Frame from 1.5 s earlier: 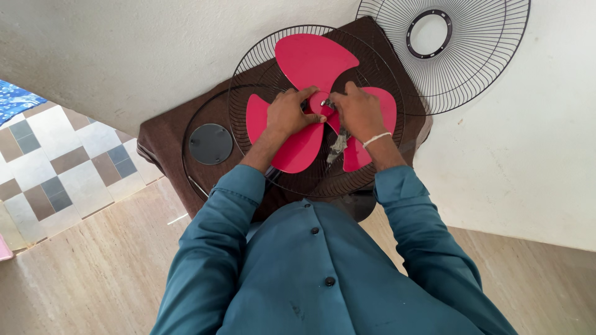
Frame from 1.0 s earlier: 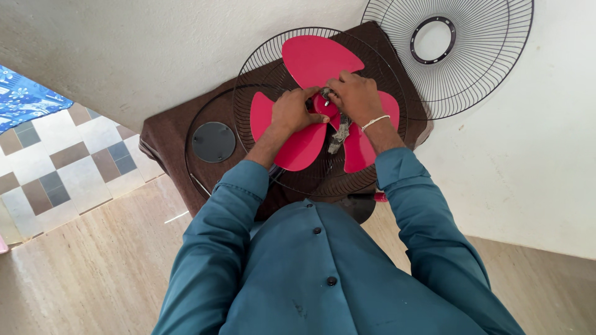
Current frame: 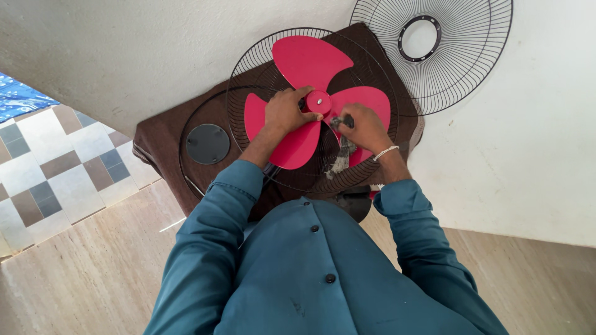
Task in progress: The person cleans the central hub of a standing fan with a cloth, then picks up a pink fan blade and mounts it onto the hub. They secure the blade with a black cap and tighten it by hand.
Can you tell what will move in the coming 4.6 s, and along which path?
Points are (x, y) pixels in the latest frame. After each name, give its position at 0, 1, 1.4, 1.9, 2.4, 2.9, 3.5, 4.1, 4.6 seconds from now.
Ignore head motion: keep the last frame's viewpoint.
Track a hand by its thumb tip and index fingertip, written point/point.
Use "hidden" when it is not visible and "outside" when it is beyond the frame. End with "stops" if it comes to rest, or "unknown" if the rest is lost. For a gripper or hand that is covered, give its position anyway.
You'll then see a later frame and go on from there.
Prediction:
grey patterned cloth: (343, 149) (339, 143) (340, 143) (342, 145) (341, 145) (339, 146) (356, 141) (319, 194) (348, 187)
black screw cap: hidden hidden hidden hidden hidden hidden (308, 134) (293, 120) (270, 121)
left hand: (320, 121)/(309, 87) (313, 118)/(307, 87) (312, 117)/(307, 87) (309, 118)/(308, 88) (310, 118)/(309, 88) (309, 120)/(306, 89) (312, 138)/(310, 125) (296, 120)/(298, 105) (279, 119)/(275, 105)
right hand: (339, 125)/(341, 118) (329, 120)/(315, 91) (330, 114)/(313, 89) (331, 116)/(313, 101) (330, 116)/(314, 93) (328, 114)/(321, 88) (359, 124)/(356, 114) (314, 193)/(291, 176) (346, 170)/(331, 170)

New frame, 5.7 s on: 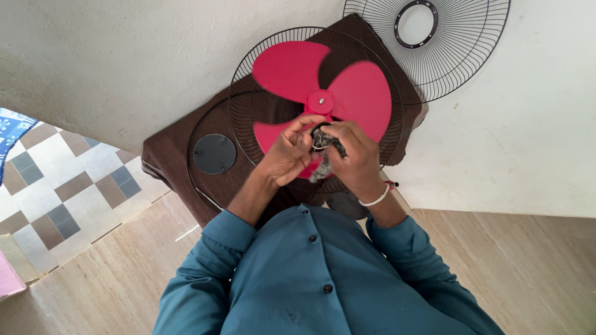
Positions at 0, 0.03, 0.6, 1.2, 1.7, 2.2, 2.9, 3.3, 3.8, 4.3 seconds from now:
grey patterned cloth: (324, 154) (322, 151) (336, 155) (344, 164) (332, 166) (307, 165) (355, 149) (355, 141) (359, 145) (362, 146)
black screw cap: (319, 135) (321, 135) (300, 130) (304, 145) (310, 149) (315, 146) (337, 97) (326, 99) (325, 105) (327, 104)
left hand: (312, 136)/(323, 117) (312, 136)/(323, 117) (285, 128)/(300, 111) (297, 125)/(314, 135) (301, 130)/(313, 144) (309, 129)/(316, 139) (320, 155)/(319, 141) stops
right hand: (328, 142)/(327, 127) (326, 142)/(324, 128) (346, 135)/(343, 129) (329, 147)/(336, 152) (314, 161)/(316, 139) (314, 152)/(320, 136) (337, 106)/(336, 89) (331, 105)/(322, 92) (332, 107)/(320, 98) (334, 107)/(325, 95)

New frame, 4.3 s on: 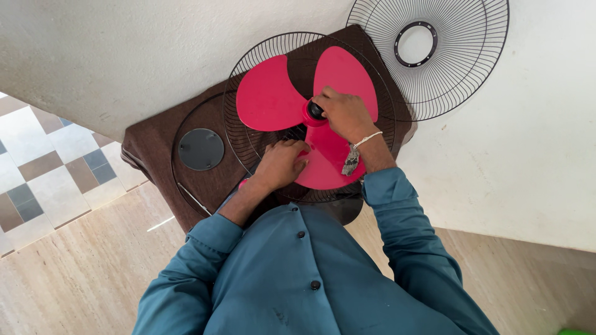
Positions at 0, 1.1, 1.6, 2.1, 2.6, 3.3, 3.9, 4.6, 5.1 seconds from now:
grey patterned cloth: (352, 158) (353, 160) (346, 144) (283, 143) (199, 135) (217, 168) stops
left hand: (304, 164)/(306, 149) (305, 164)/(307, 150) (309, 151)/(304, 138) (283, 140)/(283, 118) (205, 147)/(195, 135) (215, 128)/(211, 113) (302, 169)/(300, 156) (316, 172)/(320, 164) (274, 147)/(259, 120)
right hand: (323, 114)/(316, 101) (307, 112)/(331, 101) (326, 99)/(341, 99) (313, 112)/(313, 104) (317, 117)/(317, 94) (318, 115)/(311, 99) (321, 113)/(312, 103) stops

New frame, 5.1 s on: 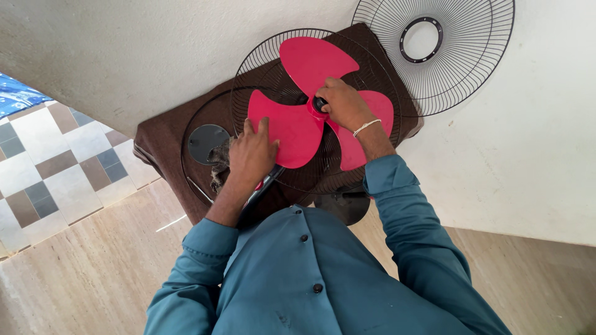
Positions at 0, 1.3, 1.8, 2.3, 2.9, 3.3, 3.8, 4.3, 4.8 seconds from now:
left hand: (278, 144)/(263, 117) (283, 144)/(276, 140) (304, 154)/(300, 149) (321, 169)/(320, 163) (312, 162)/(311, 157) (332, 197)/(332, 193) (329, 203)/(333, 197) (335, 204)/(340, 201) (291, 151)/(284, 135)
right hand: (322, 111)/(320, 99) (324, 115)/(322, 103) (326, 113)/(324, 103) (326, 114)/(324, 103) (324, 111)/(325, 99) (320, 109)/(330, 98) (315, 101)/(335, 97) (315, 103)/(334, 96) (312, 96)/(338, 99)

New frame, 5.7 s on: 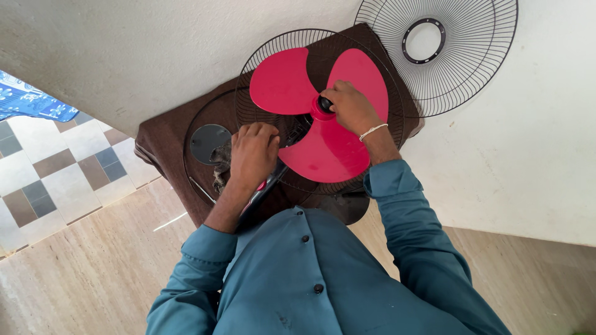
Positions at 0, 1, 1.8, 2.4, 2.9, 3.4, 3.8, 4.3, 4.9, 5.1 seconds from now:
left hand: (278, 140)/(276, 133) (288, 152)/(286, 142) (291, 157)/(289, 147) stops
right hand: (331, 109)/(323, 95) (331, 104)/(317, 95) (317, 103)/(332, 90) (315, 100)/(334, 91) (328, 107)/(329, 90) (315, 102)/(337, 102) (322, 107)/(328, 94) (325, 108)/(322, 93) (322, 108)/(325, 96) (316, 101)/(338, 97)

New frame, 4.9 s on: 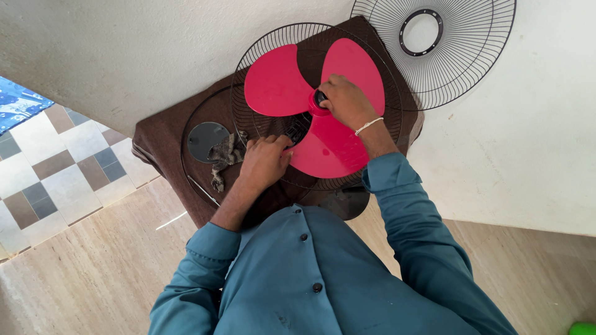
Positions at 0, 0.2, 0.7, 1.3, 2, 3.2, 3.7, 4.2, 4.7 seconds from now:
left hand: (290, 155)/(288, 145) (290, 156)/(288, 145) (290, 155)/(288, 145) (292, 153)/(288, 136) (277, 139)/(264, 118) (286, 134)/(285, 117) (304, 123)/(300, 99) (320, 110)/(318, 91) (319, 116)/(322, 91)
right hand: (321, 105)/(324, 93) (315, 99)/(337, 94) (326, 108)/(322, 94) (323, 107)/(321, 95) (324, 107)/(322, 98) (324, 111)/(319, 104) (325, 110)/(304, 82) (330, 110)/(332, 60) (328, 101)/(329, 85)

